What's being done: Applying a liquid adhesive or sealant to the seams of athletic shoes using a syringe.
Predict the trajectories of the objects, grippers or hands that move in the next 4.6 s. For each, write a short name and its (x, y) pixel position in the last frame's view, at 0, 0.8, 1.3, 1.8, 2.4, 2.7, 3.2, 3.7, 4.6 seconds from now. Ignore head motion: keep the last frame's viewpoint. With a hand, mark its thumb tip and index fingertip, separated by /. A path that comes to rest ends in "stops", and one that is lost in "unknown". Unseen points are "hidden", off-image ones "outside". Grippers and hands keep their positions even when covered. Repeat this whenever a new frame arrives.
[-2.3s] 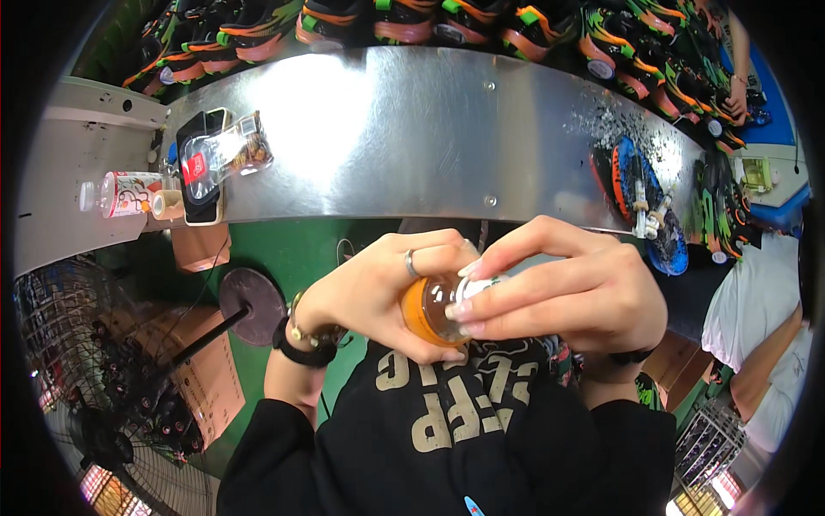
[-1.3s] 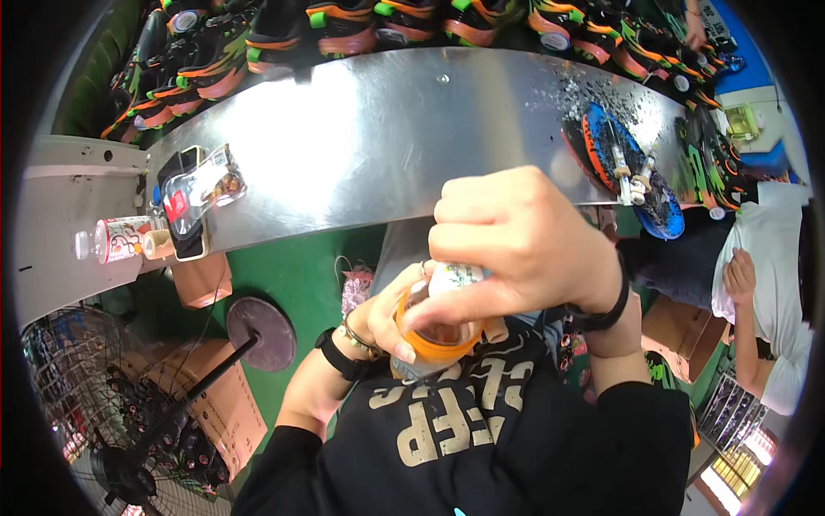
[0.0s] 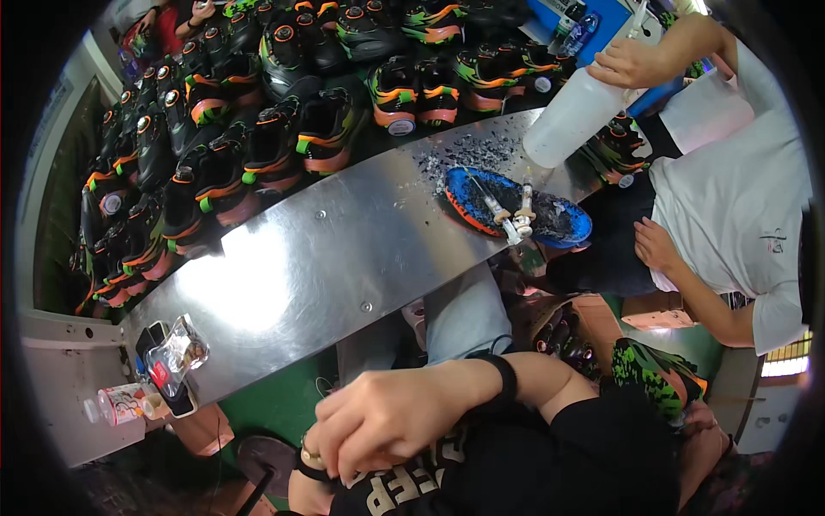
orange drink bottle with white cap: hidden hidden (395, 405) (106, 324) stops
left hand: (389, 429)/(360, 374) (413, 430)/(398, 388) (404, 411)/(374, 384) (101, 311)/(59, 304) (96, 306)/(65, 311) (88, 308)/(58, 296) (261, 307)/(246, 286) (256, 308)/(246, 290) (260, 310)/(248, 295)
right hand: (368, 469)/(357, 481) (381, 441)/(379, 442) (367, 408)/(359, 419) (408, 350)/(410, 326) (402, 349)/(398, 326) (380, 384)/(368, 365) (394, 333)/(374, 305) (385, 362)/(372, 324) (386, 364)/(382, 339)

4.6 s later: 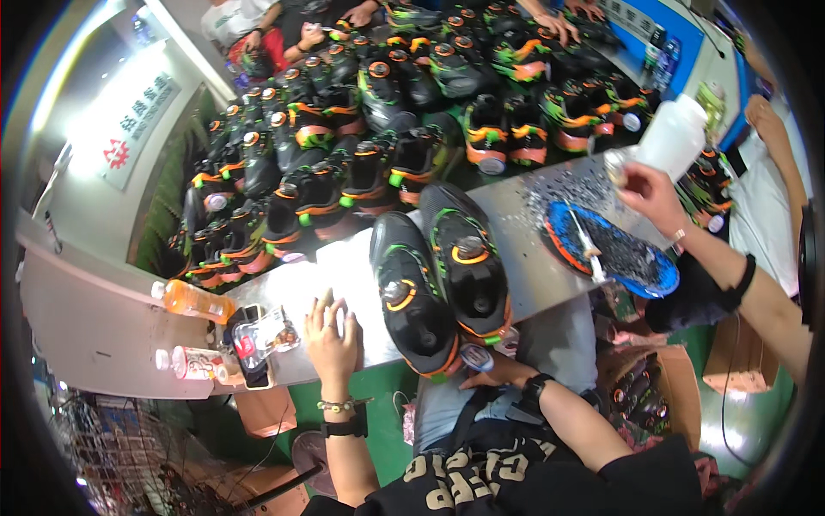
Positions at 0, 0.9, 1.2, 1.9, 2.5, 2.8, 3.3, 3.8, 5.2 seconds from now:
glue syringe with yellow needle: (603, 251) (603, 251) (603, 251) (603, 251) (622, 264) (644, 267) (653, 275) (653, 277) (571, 277)
black, green and orange athletic shoe: (465, 258) (465, 258) (465, 258) (465, 258) (465, 258) (465, 258) (465, 258) (468, 264) (504, 321)
black, green and orange athletic shoe with round tag: (412, 294) (412, 294) (412, 294) (412, 294) (412, 294) (412, 294) (359, 296) (371, 302) (371, 302)
right hand: (461, 388)/(464, 365) (463, 389)/(469, 371) (465, 387)/(470, 372) (625, 291)/(632, 262) (622, 294)/(622, 270) (666, 276)/(648, 268) (677, 281)/(657, 266) (680, 284)/(655, 284) (665, 274)/(619, 309)

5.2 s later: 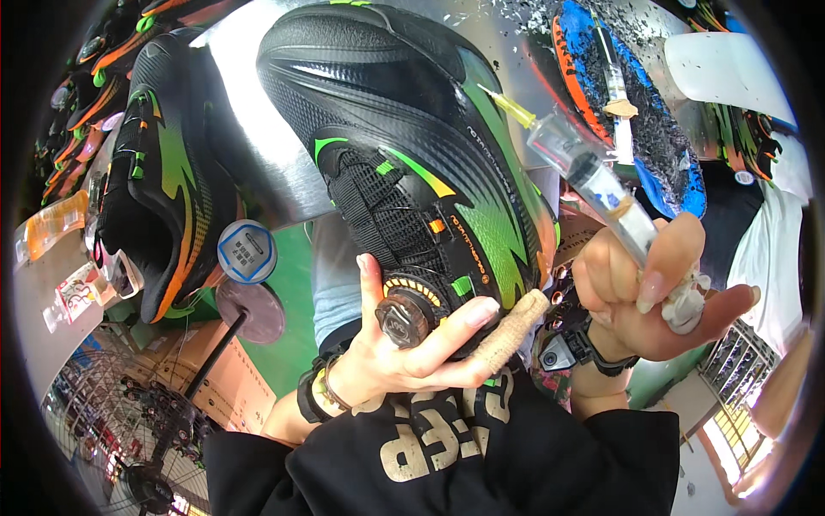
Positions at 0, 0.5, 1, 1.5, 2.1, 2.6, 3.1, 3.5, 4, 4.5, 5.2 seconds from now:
glue syringe with yellow needle: (606, 196) (589, 184) (592, 236) (588, 285) (585, 300) (575, 292) (573, 303) (606, 313) (604, 315) (620, 333) (640, 349)
black, green and orange athletic shoe: (419, 174) (419, 175) (409, 167) (402, 190) (361, 198) (341, 209) (350, 194) (394, 211) (404, 202) (422, 209) (466, 89)
left hand: (488, 318)/(513, 298) (486, 318)/(514, 297) (482, 318)/(512, 298) (460, 329)/(497, 311) (464, 302)/(494, 295) (427, 321)/(466, 324) (463, 289)/(503, 296) (386, 278)/(480, 313) (392, 265)/(485, 267) (486, 353)/(442, 194) (627, 238)/(476, 157)
right hand: (754, 305)/(649, 287) (742, 272)/(632, 264) (730, 326)/(607, 321) (697, 343)/(593, 347) (686, 330)/(594, 342) (635, 297)/(577, 334) (672, 331)/(587, 356) (709, 358)/(632, 378) (717, 385)/(639, 397) (719, 387)/(647, 406) (660, 513)/(610, 465)

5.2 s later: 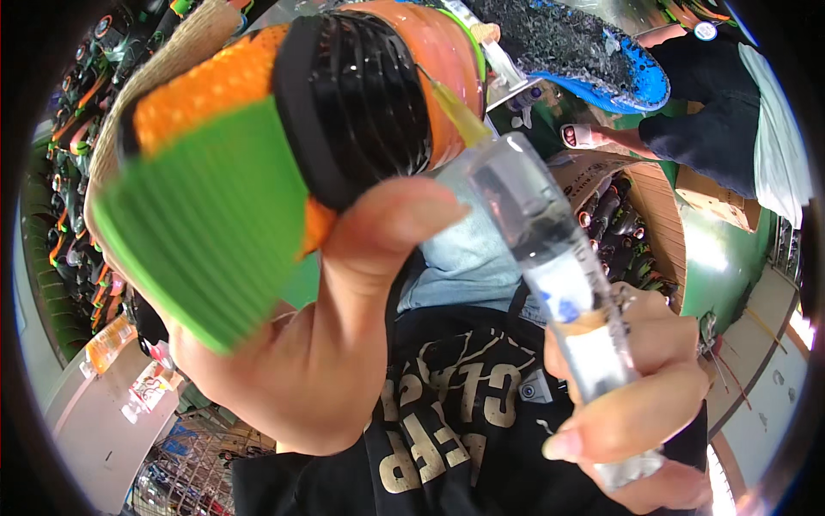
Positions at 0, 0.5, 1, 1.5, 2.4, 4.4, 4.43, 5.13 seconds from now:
glue syringe with yellow needle: (563, 286) (451, 289) (537, 286) (510, 214) (515, 192) (604, 142) (613, 142) (654, 169)
black, green and orange athletic shoe: (322, 123) (274, 95) (290, 100) (326, 246) (317, 243) (269, 111) stops
black, green and orange athletic shoe with round tag: (166, 295) (166, 295) (166, 295) (166, 295) (166, 295) (166, 295) (166, 295) (206, 267)
left hand: (319, 208)/(266, 205) (227, 86)/(226, 155) (310, 73)/(244, 103) (401, 312)/(387, 286) (419, 321)/(379, 310) (249, 377)/(226, 381) (248, 371)/(223, 378) (296, 316)/(257, 314)
right hand: (658, 513)/(558, 446) (462, 472)/(429, 370) (512, 446)/(490, 370) (493, 424)/(465, 252) (465, 380)/(468, 213) (552, 148)/(588, 124) (554, 142)/(588, 124) (629, 195)/(633, 153)

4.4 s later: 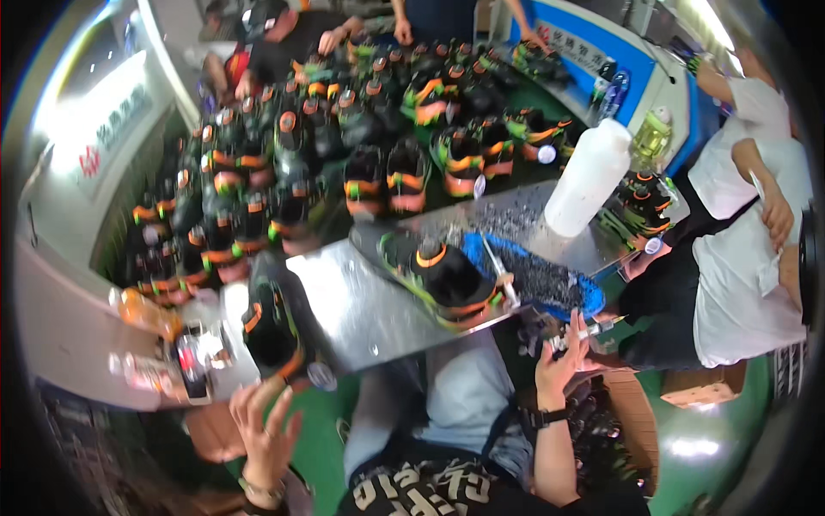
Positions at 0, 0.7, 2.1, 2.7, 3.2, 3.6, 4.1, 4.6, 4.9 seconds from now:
glue syringe with yellow needle: (579, 335) (598, 341) (585, 335) (584, 318) (579, 318) (492, 379) (479, 379) stops
black, green and orange athletic shoe with round tag: (275, 322) (333, 326) (358, 321) (368, 335) (363, 348) (375, 343) (379, 341) stops
left hand: (293, 411)/(288, 393) (371, 384)/(352, 367) (379, 335)/(407, 307) (374, 372)/(408, 343) (404, 378)/(419, 365) (407, 384)/(427, 366) (411, 388)/(425, 366) (403, 384)/(423, 375) (404, 375)/(420, 367)
right hand: (544, 338)/(565, 327) (582, 356)/(588, 337) (579, 350)/(579, 329) (617, 313)/(593, 315) (629, 323)/(588, 321) (573, 407)/(503, 410) (563, 394)/(493, 405) (563, 375)/(498, 408) (557, 372)/(501, 406)

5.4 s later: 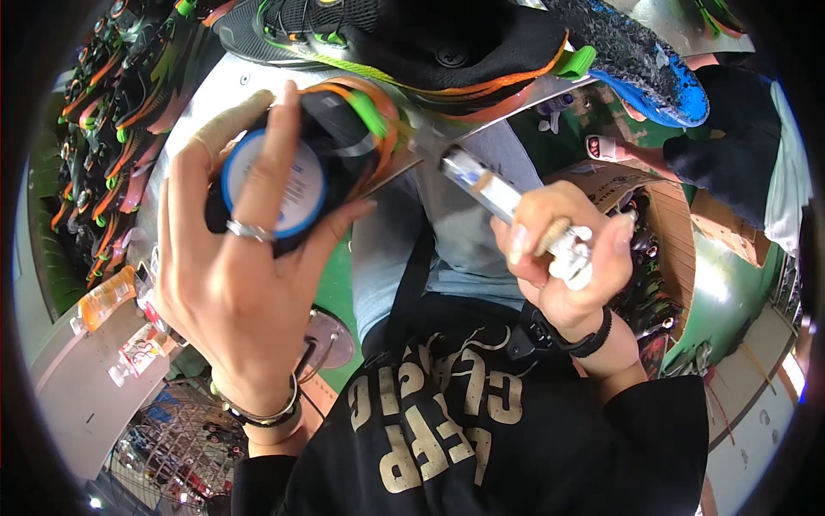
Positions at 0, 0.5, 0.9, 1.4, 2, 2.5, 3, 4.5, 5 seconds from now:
glue syringe with yellow needle: (496, 196) (427, 178) (381, 213) (378, 223) (417, 177) (427, 150) (404, 186) (373, 374) (722, 222)
black, green and orange athletic shoe with round tag: (316, 155) (286, 183) (279, 180) (277, 189) (281, 195) (282, 195) (289, 192) (305, 241) (265, 175)
left hand: (326, 206)/(283, 100) (292, 121)/(210, 87) (260, 110)/(210, 94) (258, 97)/(216, 89) (244, 92)/(221, 84) (240, 92)/(222, 87) (250, 91)/(224, 83) (291, 77)/(205, 108) (231, 90)/(185, 94)
right hand: (637, 215)/(495, 250) (531, 195)/(446, 241) (422, 320)/(392, 277) (440, 337)/(402, 297) (608, 166)/(459, 230) (605, 121)/(491, 196) (568, 226)/(448, 246) (399, 414)/(393, 406) (727, 309)/(700, 235)

